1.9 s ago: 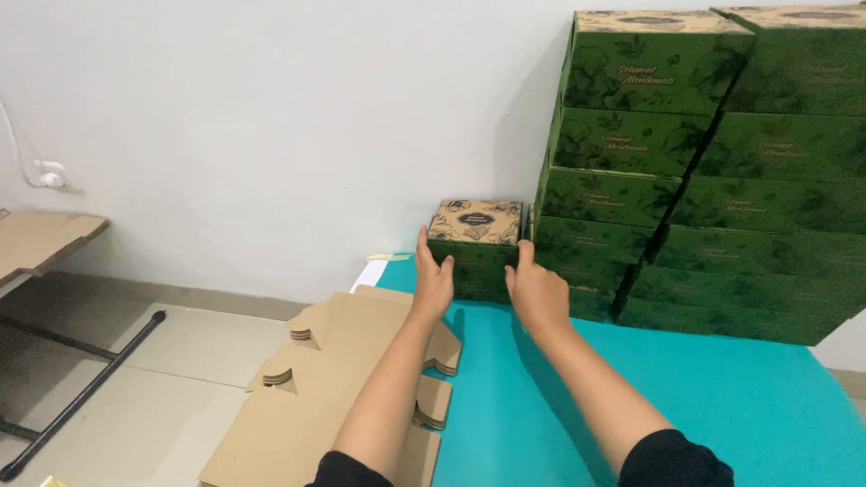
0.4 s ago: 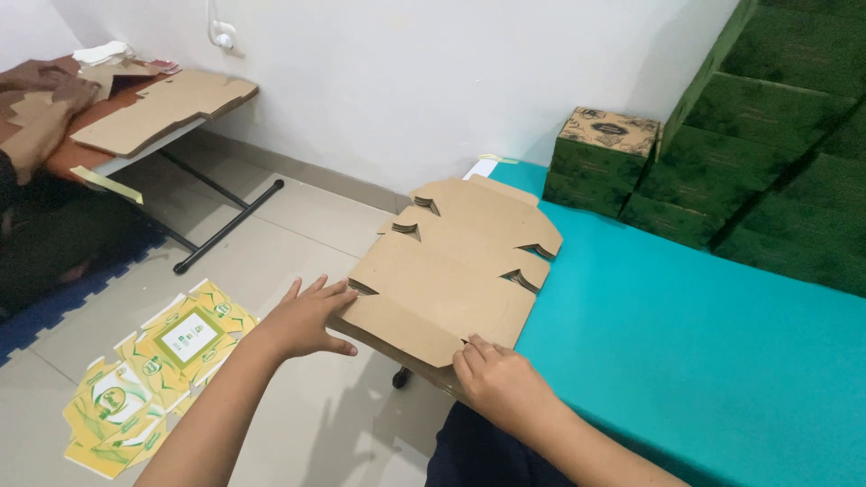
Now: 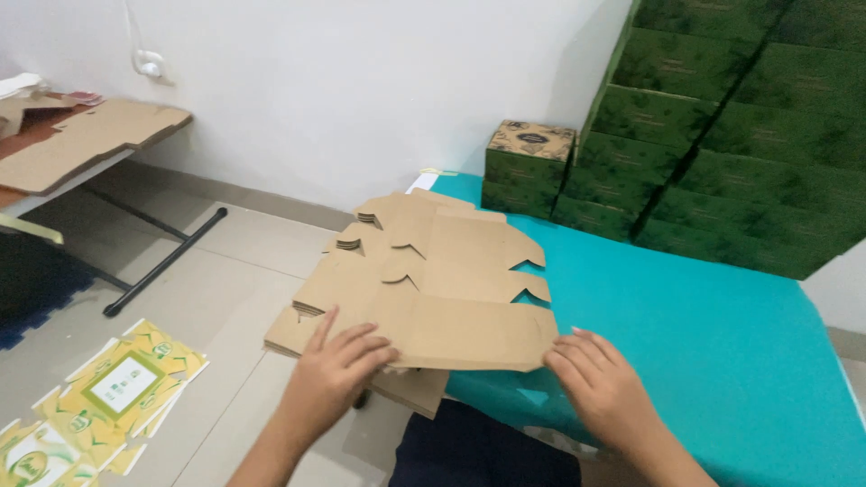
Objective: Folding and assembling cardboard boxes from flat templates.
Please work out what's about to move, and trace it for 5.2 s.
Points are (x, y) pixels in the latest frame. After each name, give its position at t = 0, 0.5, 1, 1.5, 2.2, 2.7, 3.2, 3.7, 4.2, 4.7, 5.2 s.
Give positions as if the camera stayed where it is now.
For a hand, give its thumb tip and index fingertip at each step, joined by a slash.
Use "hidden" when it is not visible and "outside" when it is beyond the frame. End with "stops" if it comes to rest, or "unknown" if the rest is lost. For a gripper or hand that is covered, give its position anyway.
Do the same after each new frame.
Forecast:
green and tan cardboard box template: (467, 281) (660, 344) (659, 346) (656, 345) (654, 345) (665, 328) (647, 333) (650, 335) (649, 336) (662, 340) (690, 334)
left hand: (374, 357)/(390, 356) (597, 396)/(569, 394) (634, 420)/(643, 380) (596, 425)/(603, 378) (597, 418)/(608, 382) (668, 452)/(680, 391) (671, 451)/(651, 372) (637, 438)/(619, 366) (603, 369)/(569, 320) (606, 362)/(585, 355) (607, 348)/(590, 347)
right hand: (559, 369)/(548, 357) (761, 462)/(760, 449) (634, 439)/(654, 395) (676, 456)/(709, 414) (657, 447)/(646, 408) (685, 325)/(668, 321) (651, 350)/(651, 335) (638, 408)/(631, 368) (687, 398)/(698, 369) (685, 401)/(720, 368) (718, 401)/(734, 387)

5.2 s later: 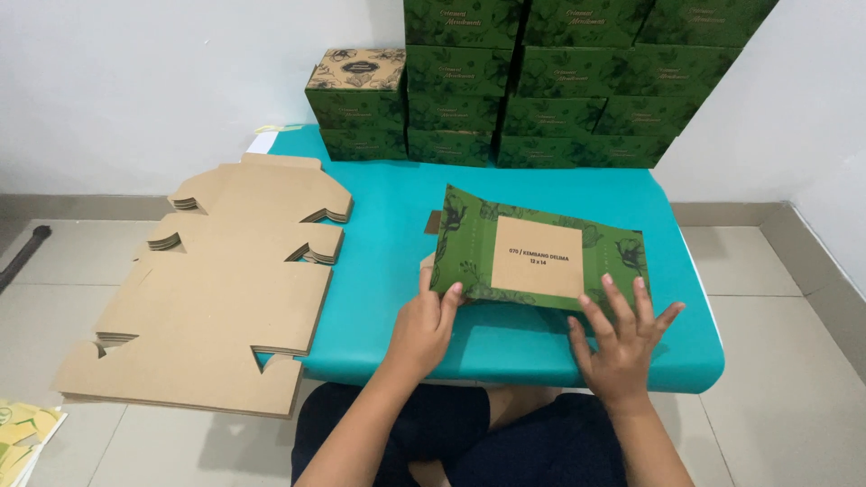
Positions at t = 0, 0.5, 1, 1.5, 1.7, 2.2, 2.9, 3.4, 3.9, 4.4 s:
green and tan cardboard box template: (537, 257) (515, 239) (514, 240) (513, 240) (521, 240) (642, 200) (524, 269) stops
left hand: (461, 292)/(454, 292) (488, 285)/(457, 251) (518, 391)/(504, 300) (527, 391)/(507, 301) (531, 395)/(513, 305) (469, 320)/(454, 270) (416, 303)/(418, 300) (414, 304)/(416, 298) (434, 332)/(434, 296) (436, 332)/(436, 292)
right hand: (570, 317)/(579, 301) (540, 330)/(539, 291) (523, 322)/(517, 296) (595, 235)/(614, 210) (594, 221)/(593, 215) (600, 277)/(584, 246) (450, 366)/(447, 328) (414, 340)/(426, 302) (432, 340)/(436, 307) (447, 367)/(438, 332)

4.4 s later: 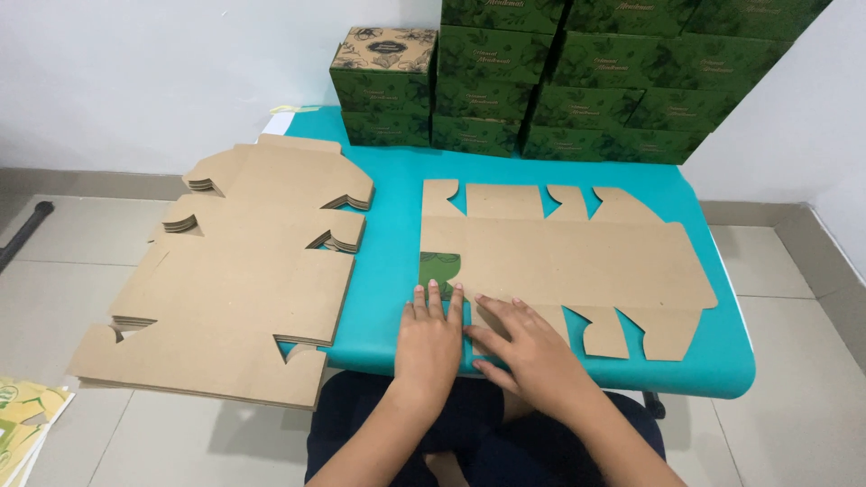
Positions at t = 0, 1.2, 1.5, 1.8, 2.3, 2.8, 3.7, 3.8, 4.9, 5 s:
left hand: (458, 325)/(459, 285) (508, 356)/(479, 292) (508, 356)/(477, 291) (506, 354)/(472, 291) (508, 354)/(475, 291) (507, 352)/(475, 292) (506, 350)/(476, 293) (505, 349)/(476, 293) (570, 391)/(571, 303) (569, 387)/(564, 303)
right hand: (475, 363)/(466, 327) (524, 311)/(523, 297) (552, 307)/(552, 304) (553, 305)/(555, 303) (555, 307)/(554, 305) (559, 309)/(551, 304) (556, 312)/(553, 303) (556, 319)/(551, 305) (589, 285)/(608, 273) (581, 288)/(602, 272)

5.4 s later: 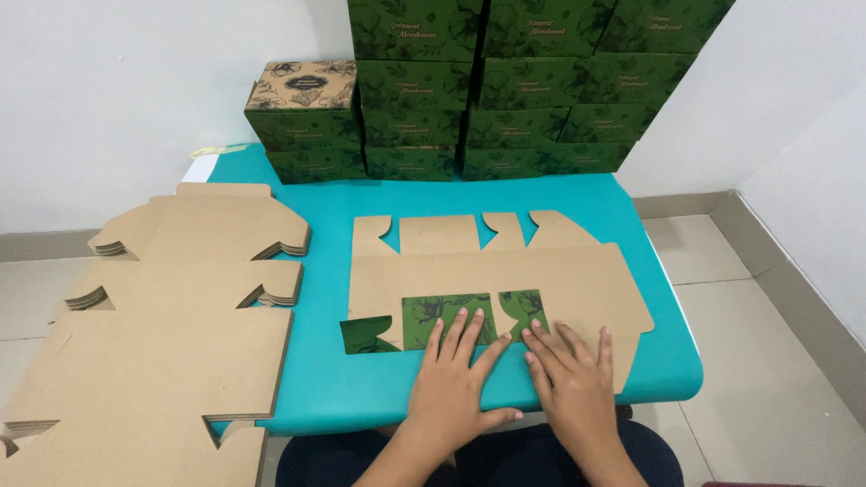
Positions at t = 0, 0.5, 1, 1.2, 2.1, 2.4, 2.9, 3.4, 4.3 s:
green and tan cardboard box template: (490, 283) (493, 283) (492, 284) (492, 282) (468, 319) (484, 340) (496, 345) (500, 354) (525, 317)
left hand: (523, 419)/(512, 333) (523, 420)/(511, 336) (525, 419)/(512, 338) (523, 418)/(511, 337) (495, 447)/(521, 422) (496, 446)/(497, 442) (480, 457)/(492, 453) outside (366, 341)/(362, 336)
right hand: (528, 361)/(521, 331) (565, 396)/(562, 345) (584, 302)/(605, 298) (574, 326)/(579, 311) (573, 467)/(536, 425) (594, 445)/(589, 421) (541, 473)/(516, 433) outside/(533, 444) (428, 330)/(437, 304)

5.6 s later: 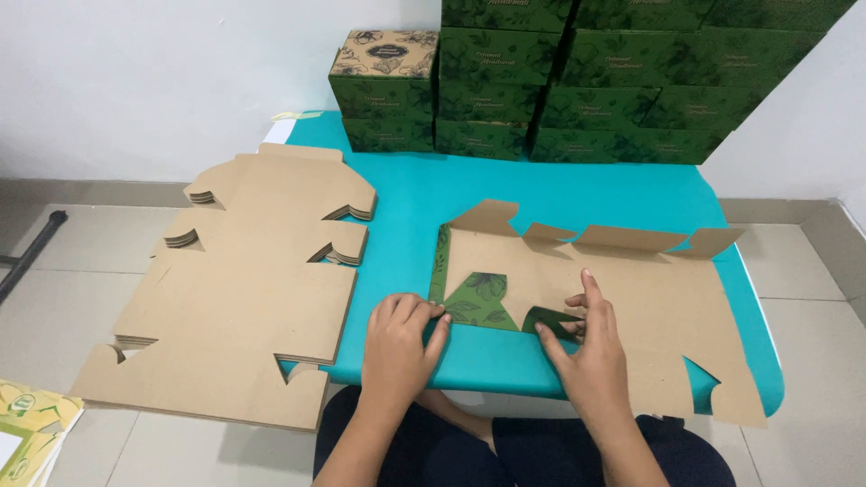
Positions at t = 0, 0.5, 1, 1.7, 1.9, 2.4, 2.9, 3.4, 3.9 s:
green and tan cardboard box template: (585, 295) (586, 297) (583, 295) (562, 284) (557, 289) (557, 294) (560, 292) stops
left hand: (448, 317)/(440, 313) (446, 318)/(439, 312) (533, 361)/(533, 346) (559, 343)/(537, 325) (554, 344)/(556, 332) (568, 362)/(562, 351) (564, 360)/(564, 352) (566, 359)/(568, 349) (568, 353)/(569, 313)
right hand: (544, 327)/(587, 272) (532, 347)/(541, 320) (540, 370)/(550, 329) (635, 328)/(700, 286) (617, 334)/(636, 321) (642, 387)/(652, 358) (623, 411)/(635, 367) (702, 382)/(754, 346) (727, 384)/(729, 365)

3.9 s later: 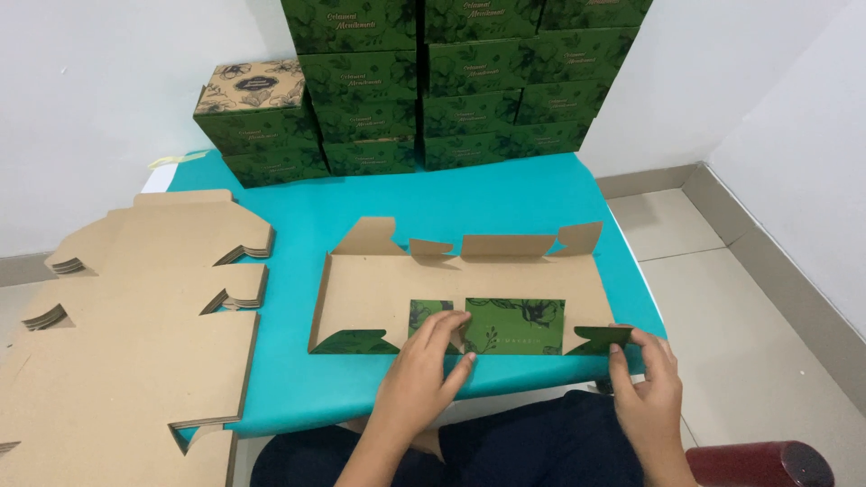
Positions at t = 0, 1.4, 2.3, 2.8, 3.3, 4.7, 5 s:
green and tan cardboard box template: (464, 294) (432, 258) (430, 259) (430, 261) (433, 259) (483, 275) (482, 282)
left hand: (472, 353)/(469, 314) (482, 293)/(478, 297) (483, 301)/(479, 297) (482, 303)/(475, 262) (403, 312)/(403, 300) (452, 314)/(459, 310) (414, 295)/(414, 303)
right hand: (618, 349)/(617, 332) (532, 279)/(522, 274) (525, 278)/(517, 273) (525, 287)/(505, 270) (528, 282)/(508, 266) (592, 268)/(581, 240) (557, 269)/(545, 242)

